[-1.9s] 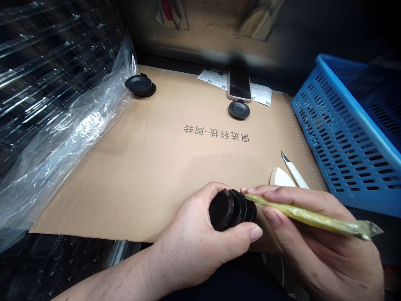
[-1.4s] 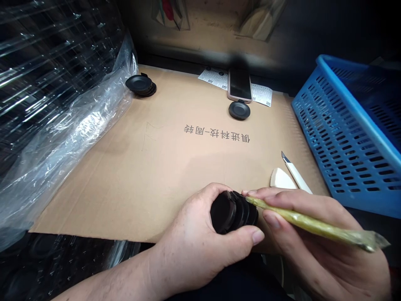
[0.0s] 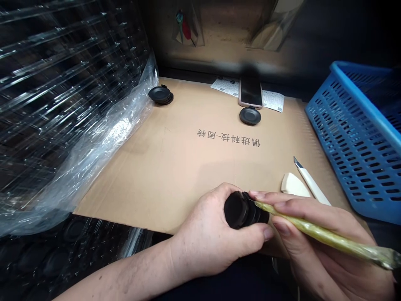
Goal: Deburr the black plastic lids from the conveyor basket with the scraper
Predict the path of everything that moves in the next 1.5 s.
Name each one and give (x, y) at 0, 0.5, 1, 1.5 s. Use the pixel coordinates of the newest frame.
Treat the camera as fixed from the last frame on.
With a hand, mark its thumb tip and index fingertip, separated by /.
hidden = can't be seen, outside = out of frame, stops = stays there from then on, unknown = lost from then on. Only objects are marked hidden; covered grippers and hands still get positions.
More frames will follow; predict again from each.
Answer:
yellow pen-shaped scraper: (323, 235) (324, 240) (325, 244) (322, 244)

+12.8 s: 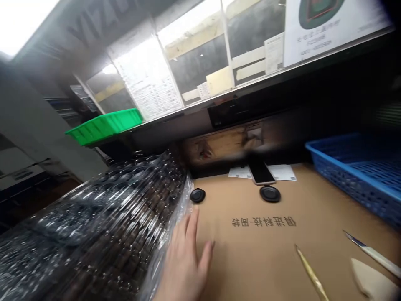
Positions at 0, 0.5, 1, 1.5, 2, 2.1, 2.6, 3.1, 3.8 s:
stack of black plastic lids: (197, 196) (201, 191) (272, 276) outside outside outside outside outside outside
yellow pen-shaped scraper: (313, 275) (313, 275) (313, 275) (360, 297) outside outside outside hidden outside
left hand: (209, 232)/(196, 202) (206, 189)/(199, 185) (275, 262)/(262, 248) outside outside outside outside outside outside

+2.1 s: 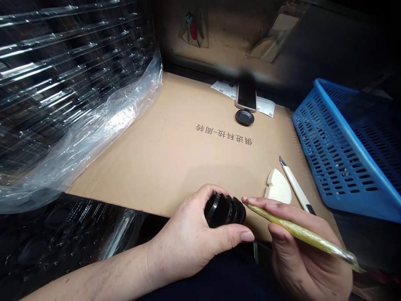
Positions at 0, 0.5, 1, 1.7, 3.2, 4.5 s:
stack of black plastic lids: (224, 211) (225, 212) (228, 215) (225, 214) (225, 219) (223, 213)
yellow pen-shaped scraper: (301, 233) (293, 235) (308, 267) (274, 252) (278, 237) (333, 260)
left hand: (257, 232)/(232, 205) (255, 232)/(232, 206) (257, 232)/(233, 208) (249, 233)/(233, 208) (250, 236)/(238, 211) (226, 219)/(219, 200)
right hand: (266, 227)/(267, 209) (259, 230)/(263, 209) (265, 245)/(268, 235) (248, 231)/(242, 224) (242, 224)/(240, 211) (280, 238)/(285, 232)

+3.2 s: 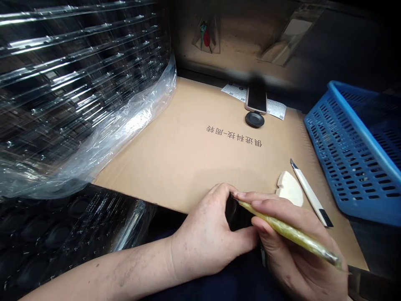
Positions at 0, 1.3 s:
yellow pen-shaped scraper: (288, 232) (345, 253)
left hand: (259, 232)/(247, 208) (235, 217)/(229, 198)
right hand: (252, 220)/(251, 205) (290, 233)/(296, 224)

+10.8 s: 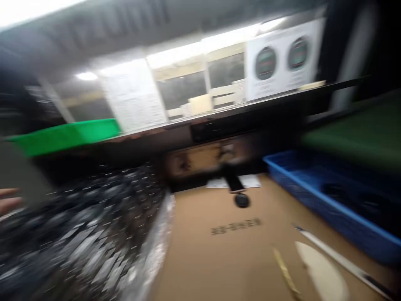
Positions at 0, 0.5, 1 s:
single black plastic lid: hidden outside (329, 296)

